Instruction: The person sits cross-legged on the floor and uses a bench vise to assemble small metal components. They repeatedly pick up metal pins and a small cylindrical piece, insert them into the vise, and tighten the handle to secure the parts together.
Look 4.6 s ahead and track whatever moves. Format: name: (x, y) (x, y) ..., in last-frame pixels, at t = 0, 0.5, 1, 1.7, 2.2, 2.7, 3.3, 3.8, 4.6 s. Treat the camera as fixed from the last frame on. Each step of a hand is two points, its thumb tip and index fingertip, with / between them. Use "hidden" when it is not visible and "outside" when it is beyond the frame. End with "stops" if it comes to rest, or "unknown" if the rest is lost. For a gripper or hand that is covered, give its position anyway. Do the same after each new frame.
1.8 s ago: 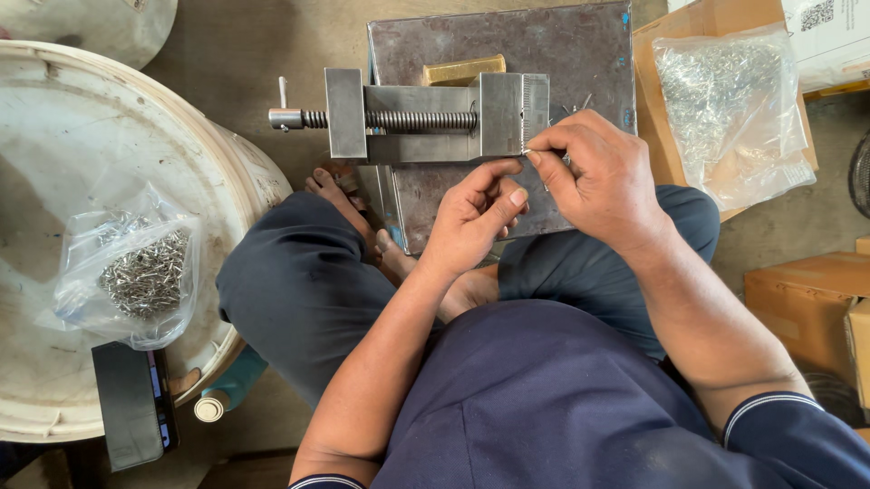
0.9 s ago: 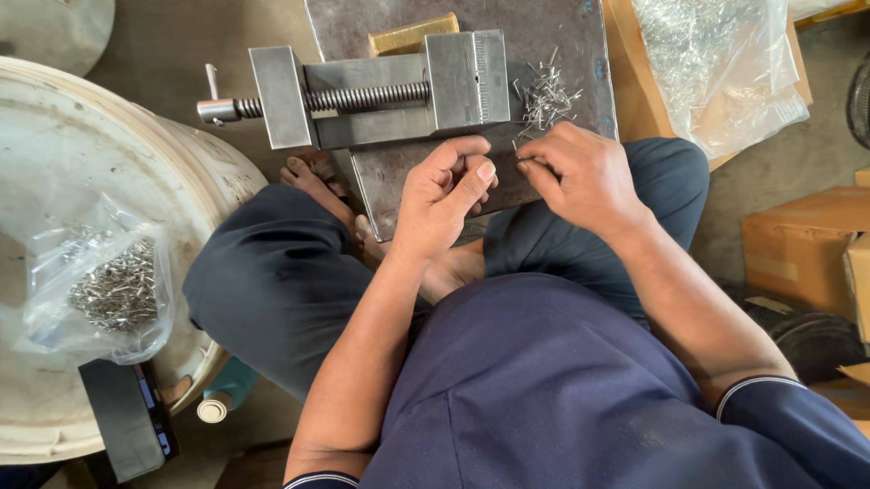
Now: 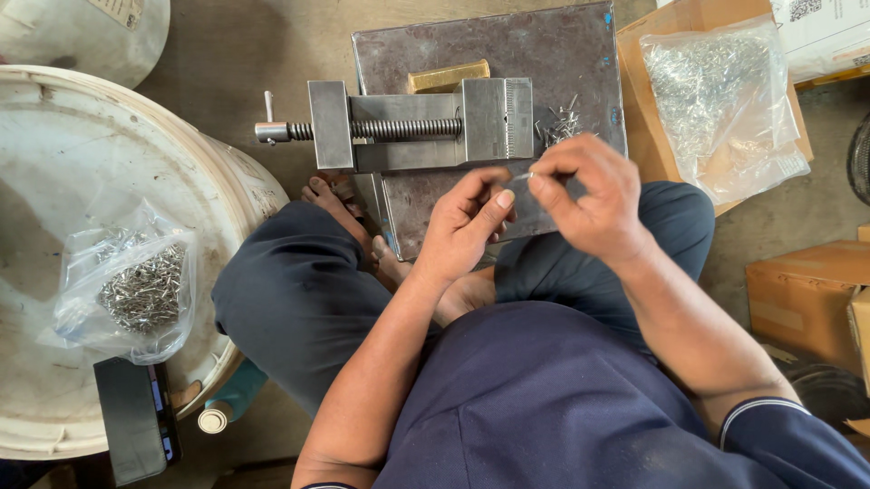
small metal pin: (523, 175) (514, 158) (512, 157) hidden hidden hidden hidden hidden hidden
small metal pin: hidden hidden hidden hidden (547, 176) (535, 164) (522, 206) (510, 161) (509, 156)
left hand: (505, 198)/(510, 182) (512, 205)/(511, 176) (512, 207)/(511, 176) (515, 214)/(512, 170) (516, 225)/(512, 168) (523, 221)/(523, 186) (511, 205)/(518, 218) (508, 202)/(507, 171) (513, 208)/(511, 171)
right hand: (534, 174)/(544, 170) (523, 159)/(530, 152) (520, 156)/(527, 149) (542, 155)/(545, 141) (562, 184)/(564, 175) (537, 176)/(542, 171) (529, 211)/(528, 201) (522, 160)/(529, 154) (518, 155)/(524, 151)

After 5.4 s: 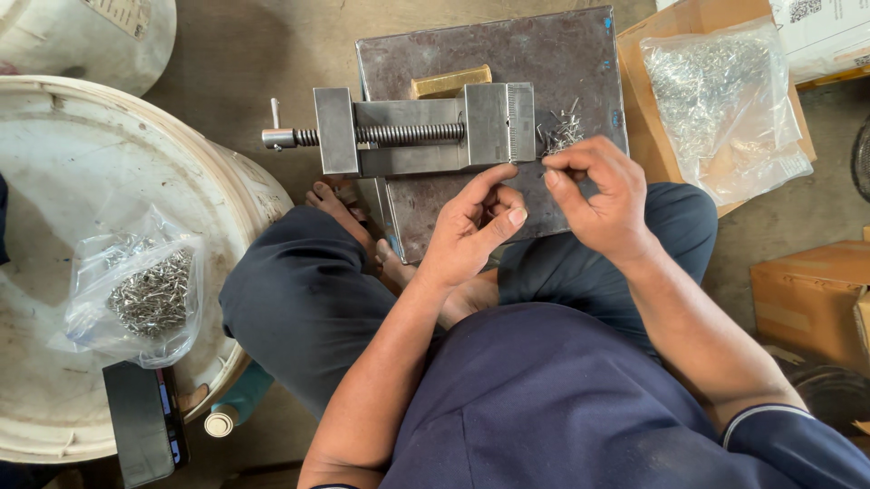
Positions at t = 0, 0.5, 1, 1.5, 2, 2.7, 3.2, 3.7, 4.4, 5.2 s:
steel vise screw handle: (277, 139) (277, 139) (277, 139) (277, 139) (288, 160) (289, 154) (276, 159) (284, 158) (313, 166) (313, 166)
left hand: (519, 217)/(518, 171) (527, 225)/(518, 172) (528, 189)/(527, 164) (458, 233)/(453, 209) (276, 172)/(299, 166) (266, 152)/(292, 155) (265, 150)/(268, 141) (262, 151)/(259, 144) (532, 244)/(515, 214) (550, 238)/(538, 243)
right hand: (552, 173)/(554, 162) (562, 191)/(565, 180) (567, 198)/(571, 185) (570, 204)/(572, 195) (562, 204)/(565, 196) (569, 194)/(571, 188) (559, 193)/(560, 187) (553, 191)/(556, 187) (560, 203)/(557, 199) (561, 226)/(562, 220)

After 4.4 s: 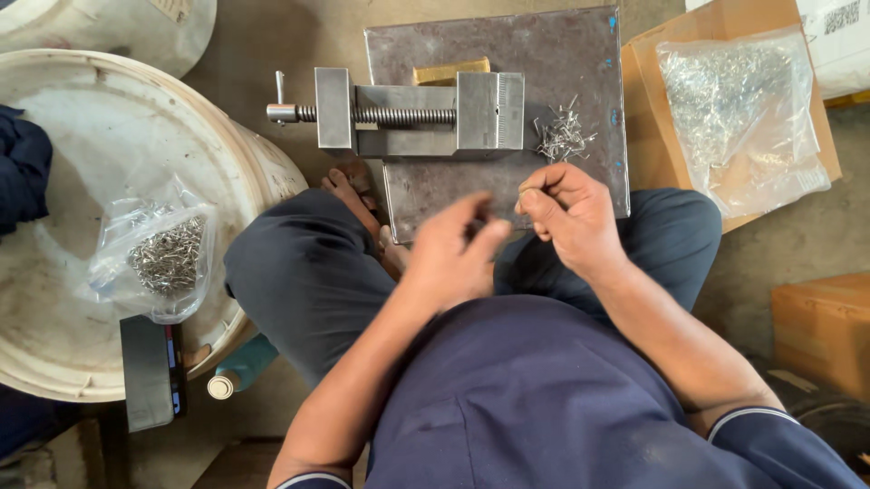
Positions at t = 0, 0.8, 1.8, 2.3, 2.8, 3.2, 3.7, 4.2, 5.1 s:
small metal pin: (519, 202) (519, 218) (519, 125) (516, 124) (513, 160) stops
left hand: (498, 229)/(487, 200) (517, 226)/(507, 231) (521, 229)/(519, 205) (520, 226)/(522, 195) (516, 221)/(517, 179) (516, 223)/(517, 178) (518, 222)/(519, 180) (517, 223)/(518, 181) (522, 233)/(524, 173)
right hand: (531, 194)/(529, 190) (528, 215)/(531, 209) (528, 127)/(535, 123) (522, 128)/(527, 122) (522, 158)/(529, 153) stops

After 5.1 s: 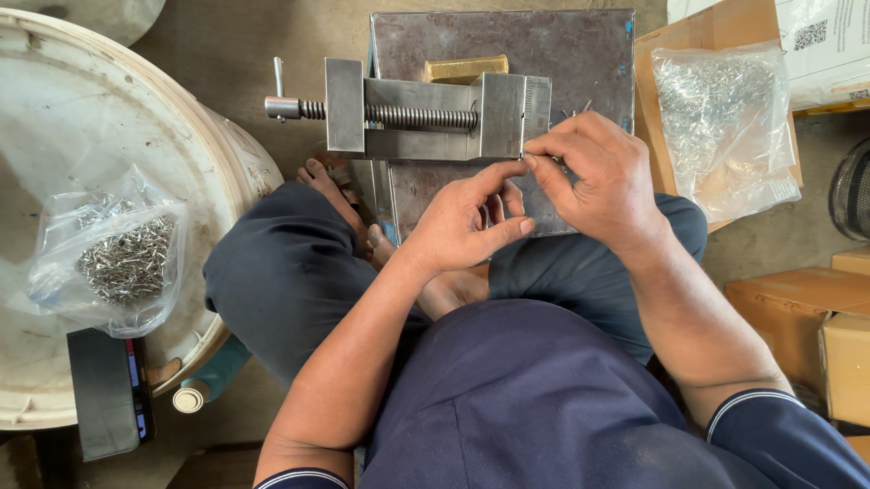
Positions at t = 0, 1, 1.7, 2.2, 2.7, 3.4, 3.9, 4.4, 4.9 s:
steel vise screw handle: (281, 107) (281, 107) (281, 107) (281, 107) (279, 94) (275, 112) (294, 94) (297, 68) (296, 86)
left hand: (530, 229)/(531, 167) (537, 233)/(540, 168) (538, 231)/(541, 168) (436, 218)/(430, 204) (261, 56)/(288, 65) (257, 129)/(261, 110) (320, 11)/(298, 29) outside/(301, 39) (299, 5)/(287, 16)
right hand: (533, 156)/(536, 146) (544, 148)/(537, 118) (539, 149)/(535, 115) (579, 183)/(573, 169) (585, 177)/(578, 164) (585, 179)/(578, 169) (451, 168)/(471, 36) (461, 117)/(469, 28) (449, 126)/(462, 25)

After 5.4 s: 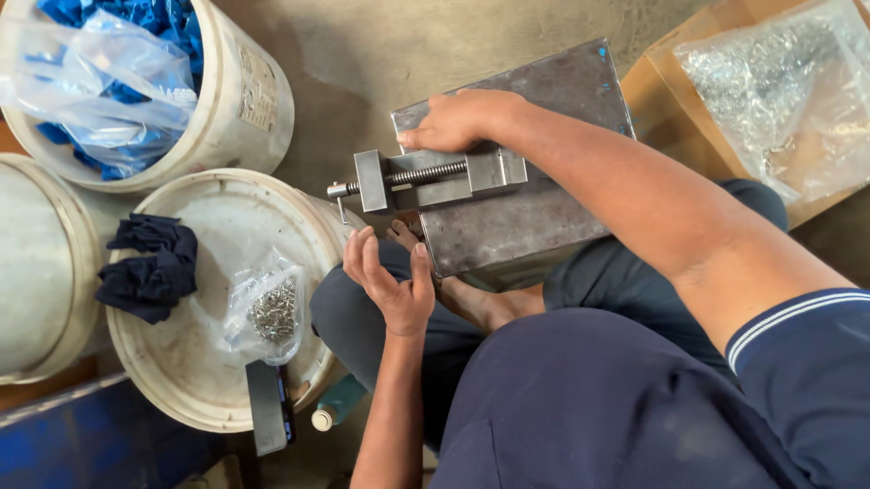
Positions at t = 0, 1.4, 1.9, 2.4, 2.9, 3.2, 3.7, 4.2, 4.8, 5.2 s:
left hand: (418, 247)/(374, 232) (488, 192)/(472, 129) (487, 189)/(478, 126) (486, 191)/(472, 123) (487, 185)/(474, 128) (491, 190)/(477, 121) (496, 195)/(483, 118) (486, 200)/(472, 133) (487, 202)/(471, 132) (484, 197)/(465, 138)
right hand: (407, 145)/(420, 145) (494, 46)/(508, 101) (476, 80)/(497, 121) (483, 105)/(505, 147) (485, 131)/(505, 165) (488, 125)/(512, 159) (494, 90)/(513, 132) (493, 70)/(509, 116) (485, 62)/(496, 105) (488, 140)/(502, 166)

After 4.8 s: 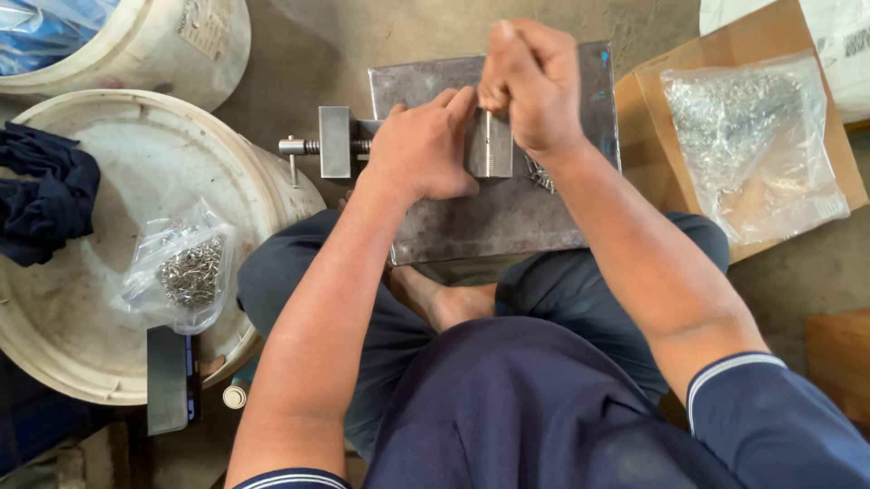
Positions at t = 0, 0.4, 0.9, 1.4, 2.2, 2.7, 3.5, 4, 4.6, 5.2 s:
steel vise screw handle: (291, 147) (291, 147) (291, 147) (328, 165) (371, 164) (341, 118) (326, 110) (326, 136) stops
brass bar: hidden (504, 118) (526, 87) (465, 123) (473, 107) stops
bunch of small metal pins: (488, 140) (488, 140) (488, 140) (488, 140) (488, 140) (488, 140) (488, 140) (488, 140) (515, 182) (511, 205)
left hand: (470, 187)/(470, 105) (468, 180)/(462, 111) (245, 127)/(240, 123) (286, 118)/(309, 105) (352, 88)/(362, 108) (338, 130)/(347, 112) (333, 93)/(329, 90) (474, 190)/(523, 209) (451, 166)/(527, 185) (470, 168)/(532, 181)
right hand: (507, 27)/(507, 82) (493, 121)/(499, 153) (496, 39)/(511, 35) (451, 122)/(461, 105) (461, 188)/(472, 148) (463, 150)/(486, 91) (560, 200)/(566, 177) (538, 202)/(580, 115) (513, 228)/(519, 137) (621, 199)/(620, 167)

